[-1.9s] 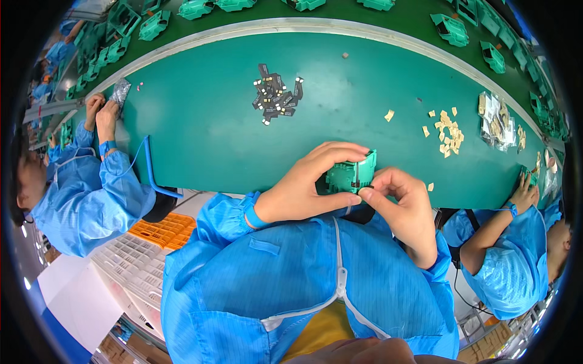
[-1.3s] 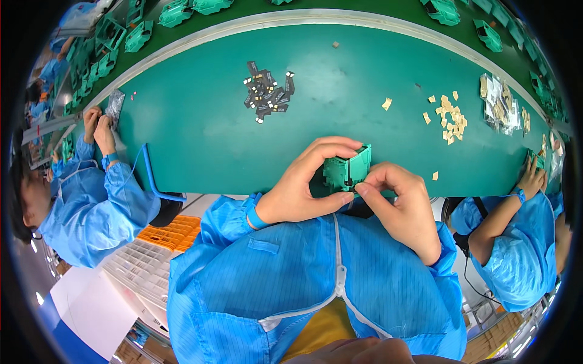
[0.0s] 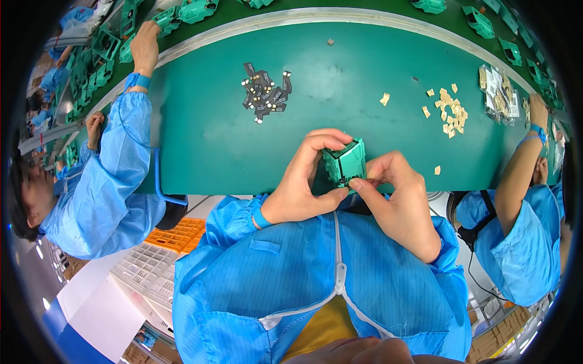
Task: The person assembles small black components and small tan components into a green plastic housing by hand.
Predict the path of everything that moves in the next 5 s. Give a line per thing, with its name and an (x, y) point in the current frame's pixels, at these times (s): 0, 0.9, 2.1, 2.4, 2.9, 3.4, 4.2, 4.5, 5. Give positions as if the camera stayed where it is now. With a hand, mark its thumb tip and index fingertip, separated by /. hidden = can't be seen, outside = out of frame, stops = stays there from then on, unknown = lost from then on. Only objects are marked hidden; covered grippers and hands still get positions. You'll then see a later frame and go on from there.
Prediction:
green plastic housing: (345, 165) (346, 158) (363, 115) outside outside outside stops
small black flexible strip: hidden hidden hidden hidden hidden (300, 84) (352, 69) (369, 74) (368, 86)
small black flexible strip: (343, 173) (347, 161) hidden hidden hidden hidden hidden hidden hidden
left hand: (342, 190)/(344, 146) (344, 185)/(338, 132) (364, 154)/(358, 99) (348, 135)/(327, 90) (355, 139)/(353, 116) (360, 150)/(363, 140) (343, 117)/(343, 108) (356, 77)/(350, 59) (361, 81)/(354, 67)
right hand: (357, 181)/(370, 174) (356, 161)/(366, 121) (387, 120)/(384, 82) outside outside (309, 82)/(304, 70) (361, 68)/(354, 67) (375, 84)/(377, 68) (374, 95)/(369, 90)

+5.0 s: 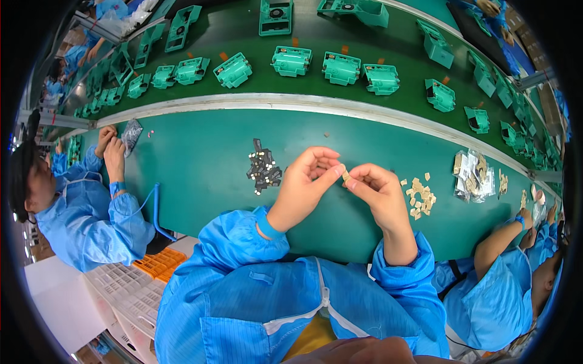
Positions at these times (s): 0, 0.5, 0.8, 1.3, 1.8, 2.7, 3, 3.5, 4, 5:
small black flexible strip: (345, 175) (350, 168) hidden hidden hidden (353, 176) (359, 176) (403, 151) (410, 145) (378, 166)
left hand: (340, 170)/(337, 157) (341, 177)/(344, 169) (342, 182)/(343, 173) (337, 179)/(338, 174) (341, 178)/(343, 172) (345, 180)/(347, 175) (345, 177)/(344, 174) (356, 174)/(355, 170) (396, 186)/(396, 181) (375, 160)/(378, 169)
right hand: (349, 183)/(346, 178) (354, 177)/(354, 172) (353, 181)/(353, 175) (347, 182)/(350, 180) (351, 180)/(355, 178) (363, 184)/(366, 182) (366, 182)/(364, 179) (402, 159)/(398, 158) (413, 153)/(413, 143) (382, 171)/(385, 167)

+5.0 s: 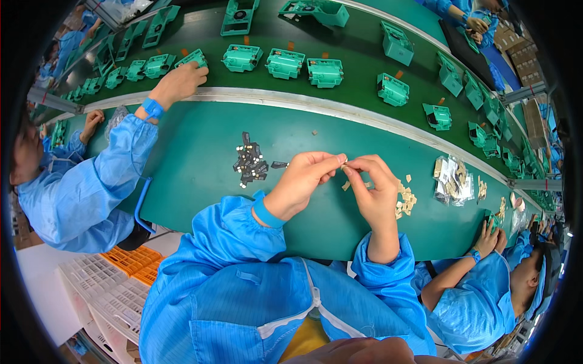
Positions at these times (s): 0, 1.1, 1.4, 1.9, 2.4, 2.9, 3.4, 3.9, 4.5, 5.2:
small black flexible strip: (343, 164) (353, 160) (355, 163) (359, 165) (360, 164) (357, 163) (360, 165) (359, 164) (362, 166) (366, 167)
left hand: (341, 158)/(344, 167) (347, 163)/(348, 161) (351, 168)/(353, 165) (355, 171)/(356, 166) (357, 169)/(358, 165) (355, 168)/(357, 164) (357, 170)/(359, 166) (355, 169)/(358, 165) (358, 171)/(360, 168) (357, 165)/(362, 162)
right hand: (348, 169)/(351, 165) (356, 170)/(357, 170) (361, 170)/(355, 165) (364, 170)/(357, 166) (365, 170)/(357, 168) (363, 171)/(356, 168) (365, 172)/(358, 169) (363, 172)/(358, 170) (367, 173)/(361, 173) (373, 180)/(370, 182)

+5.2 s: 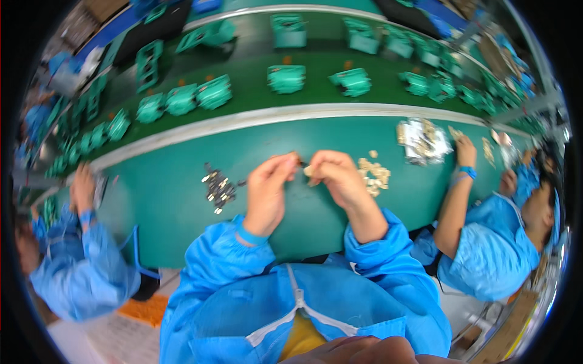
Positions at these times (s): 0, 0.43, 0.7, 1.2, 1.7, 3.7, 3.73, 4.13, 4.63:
green plastic housing: (414, 84) (414, 84) (414, 84) (414, 84) (414, 84) (335, 191) (337, 192) (339, 192) (342, 188)
green plastic housing: hidden hidden hidden hidden hidden (380, 59) (383, 59) (373, 76) (374, 75)
small black flexible strip: (299, 160) (322, 177) (339, 211) (331, 233) (329, 217) hidden hidden (386, 60) (389, 94)
small tan backing paper: (308, 170) (356, 166) (356, 168) (356, 168) hidden hidden hidden hidden hidden
left hand: (288, 162)/(295, 157) (316, 178)/(314, 171) (336, 214)/(315, 177) (326, 240)/(312, 190) (324, 228)/(309, 188) (332, 201)/(324, 177) (332, 201)/(325, 177) (333, 201)/(326, 179) (338, 197)/(330, 176)
right hand: (312, 169)/(310, 173) (362, 168)/(367, 175) (350, 183)/(349, 187) (330, 224)/(322, 231) (337, 213)/(331, 213) (379, 69)/(397, 50) (381, 69)/(396, 49) (388, 66)/(387, 60) (397, 63)/(407, 59)

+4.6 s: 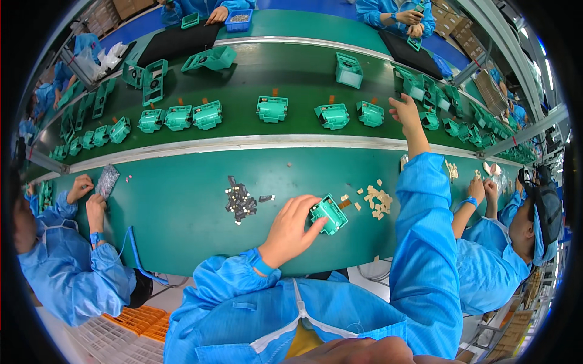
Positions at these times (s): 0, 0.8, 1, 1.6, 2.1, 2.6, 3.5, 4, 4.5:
green plastic housing: (329, 215) (331, 212) (321, 223) (316, 228) (324, 232) (325, 234) (323, 234) stops
small black flexible strip: (379, 129) (374, 196) (362, 188) (347, 233) (343, 237) stops
left hand: (324, 221)/(318, 201) (337, 236)/(329, 194) (334, 242)/(318, 202) (321, 245)/(314, 210) (327, 240)/(332, 223) (327, 240)/(331, 221) stops
right hand: (389, 99)/(399, 95) (363, 216)/(374, 196) (357, 213)/(363, 189) (344, 235)/(347, 235) (344, 238)/(349, 237) (341, 239)/(346, 237) stops

